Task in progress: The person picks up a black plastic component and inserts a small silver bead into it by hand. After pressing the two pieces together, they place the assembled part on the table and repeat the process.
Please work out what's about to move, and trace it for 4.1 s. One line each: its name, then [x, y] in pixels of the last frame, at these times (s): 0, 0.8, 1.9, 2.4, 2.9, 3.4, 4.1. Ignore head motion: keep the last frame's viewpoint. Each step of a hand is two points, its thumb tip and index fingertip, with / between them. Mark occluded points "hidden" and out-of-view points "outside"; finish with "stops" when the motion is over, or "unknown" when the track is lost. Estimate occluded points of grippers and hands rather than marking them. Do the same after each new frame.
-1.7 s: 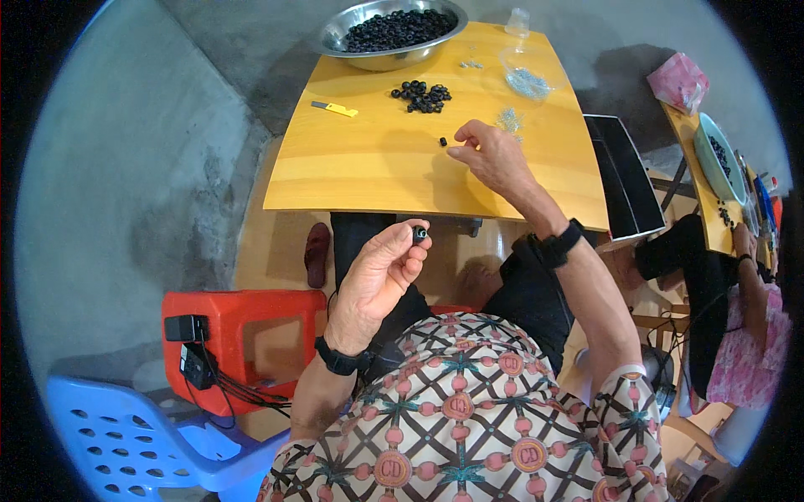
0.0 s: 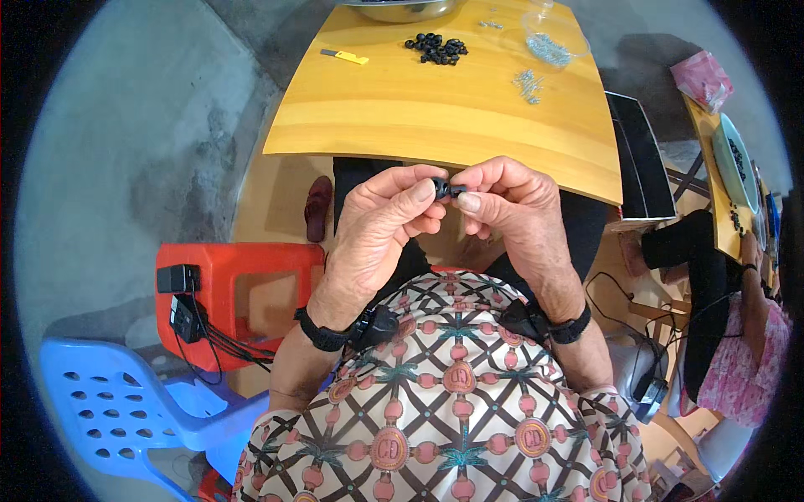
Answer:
round black plastic housing: [440, 188] [447, 197] [441, 207] [459, 242] [463, 262] [461, 295] hidden
small black plastic plunger: [459, 191] [461, 203] [453, 223] [465, 253] [469, 272] hidden hidden
left hand: [421, 186]/[436, 172] [435, 197]/[447, 181] [447, 211]/[449, 191] [449, 242]/[462, 218] [457, 258]/[465, 239] [453, 286]/[460, 292] [461, 370]/[458, 371]
right hand: [464, 196]/[459, 185] [461, 213]/[464, 199] [447, 235]/[458, 212] [458, 270]/[456, 227] [464, 290]/[462, 249] [460, 318]/[457, 279] [482, 381]/[469, 350]

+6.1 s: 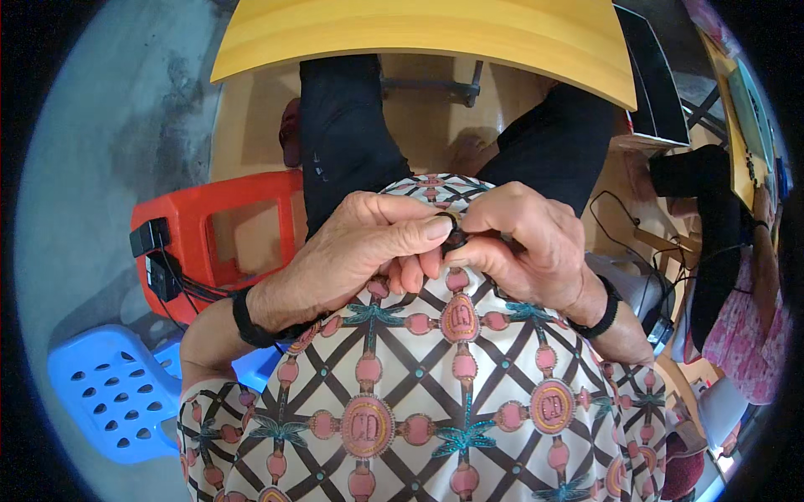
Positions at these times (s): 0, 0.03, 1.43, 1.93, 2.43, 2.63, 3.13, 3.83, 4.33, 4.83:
round black plastic housing: [450, 227] [449, 227] [438, 195] [440, 196] [443, 198] [447, 199] [457, 170] [498, 147] [495, 93] [449, 167]
small black plastic plunger: [457, 238] [457, 238] [454, 200] [448, 204] [454, 207] [457, 205] hidden hidden hidden hidden
left hand: [443, 223]/[438, 262] [442, 222]/[438, 260] [423, 184]/[428, 226] [425, 185]/[429, 233] [436, 188]/[435, 238] [441, 191]/[440, 237] [455, 167]/[455, 206] [500, 144]/[497, 178] [498, 94]/[498, 124] [453, 168]/[448, 192]
right hand: [448, 263]/[469, 222] [449, 262]/[470, 223] [459, 213]/[468, 193] [451, 215]/[462, 203] [454, 218]/[465, 213] [455, 215]/[466, 210] [484, 188]/[470, 161] [513, 167]/[494, 123] [510, 110]/[501, 81] [453, 199]/[452, 161]

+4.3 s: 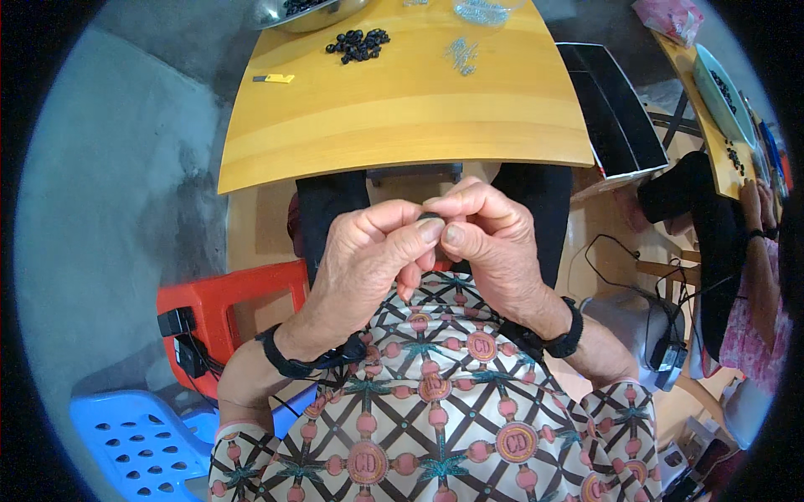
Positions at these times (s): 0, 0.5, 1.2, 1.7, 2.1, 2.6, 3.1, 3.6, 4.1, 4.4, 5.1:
round black plastic housing: [430, 220] [411, 277] [415, 336] [418, 338] [425, 347] [429, 334] [435, 319] [433, 301] [448, 314] [446, 298] hidden
left hand: [430, 222]/[438, 243] [414, 279]/[416, 295] [410, 330]/[405, 353] [414, 337]/[396, 364] [417, 343]/[405, 358] [423, 346]/[417, 355] [429, 311]/[413, 341] [428, 301]/[413, 330] [448, 312]/[421, 344] [439, 292]/[423, 322] [360, 87]/[360, 89]
right hand: [442, 233]/[434, 206] [415, 305]/[414, 272] [419, 353]/[414, 325] [421, 357]/[415, 322] [428, 361]/[427, 338] [439, 356]/[444, 348] [431, 339]/[430, 305] [437, 326]/[436, 286] [446, 332]/[454, 307] [447, 313]/[449, 286] [629, 150]/[626, 144]

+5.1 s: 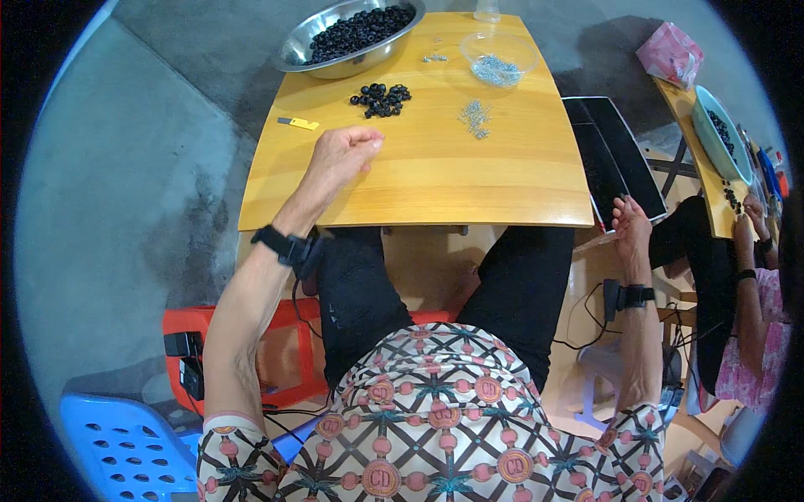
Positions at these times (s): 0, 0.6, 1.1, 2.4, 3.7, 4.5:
left hand: [380, 143]/[380, 144] [376, 133]/[375, 117] [424, 127]/[428, 109] [357, 122]/[362, 113] [358, 126]/[361, 112] [362, 114]/[362, 108]
right hand: [627, 200]/[625, 193] [556, 177]/[554, 165] [526, 167]/[525, 161] [527, 170]/[526, 164] [455, 177]/[460, 174] [492, 183]/[495, 179]

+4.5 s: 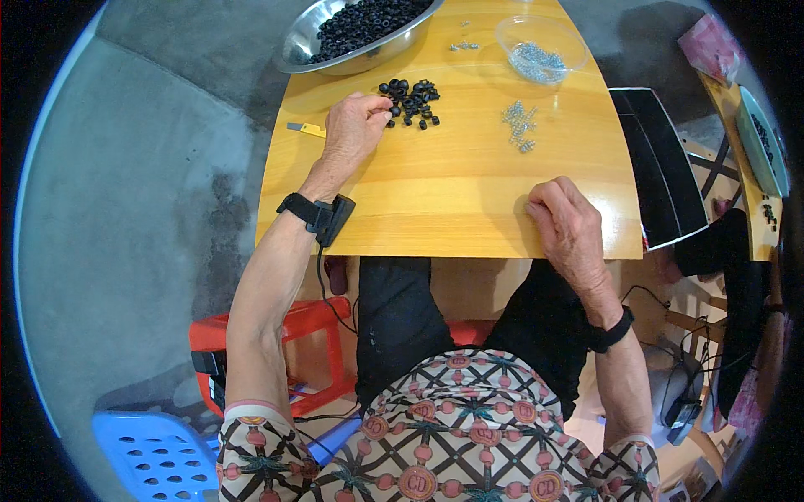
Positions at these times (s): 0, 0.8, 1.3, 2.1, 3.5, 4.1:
round black plastic housing: [394, 110] [398, 108] [400, 129] [406, 167] stops
left hand: [385, 114]/[386, 106] [400, 114]/[396, 103] [389, 127]/[399, 124] [400, 166]/[408, 158] [391, 162]/[394, 157] [370, 127]/[371, 120]

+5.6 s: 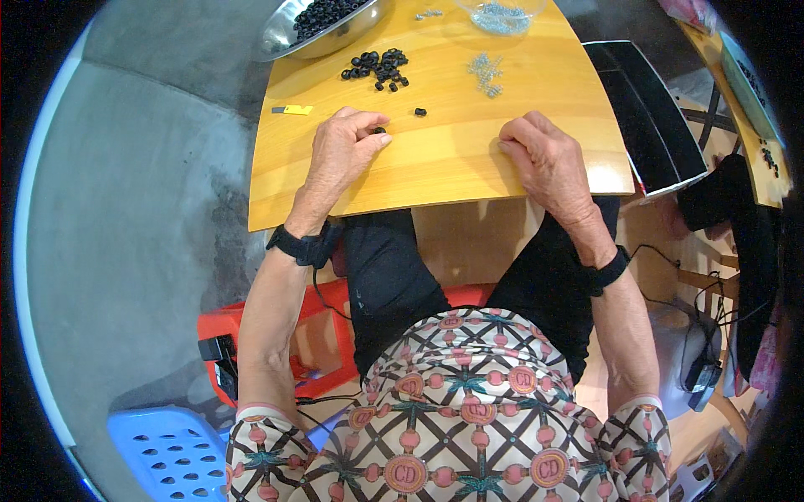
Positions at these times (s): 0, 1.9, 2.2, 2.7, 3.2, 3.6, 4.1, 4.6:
round black plastic housing: [378, 132] [432, 243] [426, 248] [396, 224] [371, 233] [361, 237] [382, 238] [391, 246]
small black plastic plunger: [420, 112] [420, 112] [420, 112] [420, 112] [414, 134] [410, 154] [397, 243] [398, 253]
left hand: [386, 138]/[382, 123] [405, 247]/[427, 234] [399, 258]/[424, 239] [367, 235]/[390, 221] [341, 244]/[365, 227] [331, 250]/[355, 229] [349, 252]/[376, 231] [355, 258]/[382, 237]
right hand: [509, 142]/[517, 141] [424, 264]/[432, 239] [417, 267]/[428, 245] [405, 187]/[408, 179] [433, 104]/[426, 98] [412, 145]/[410, 145] [400, 244]/[395, 225] [401, 258]/[403, 239]

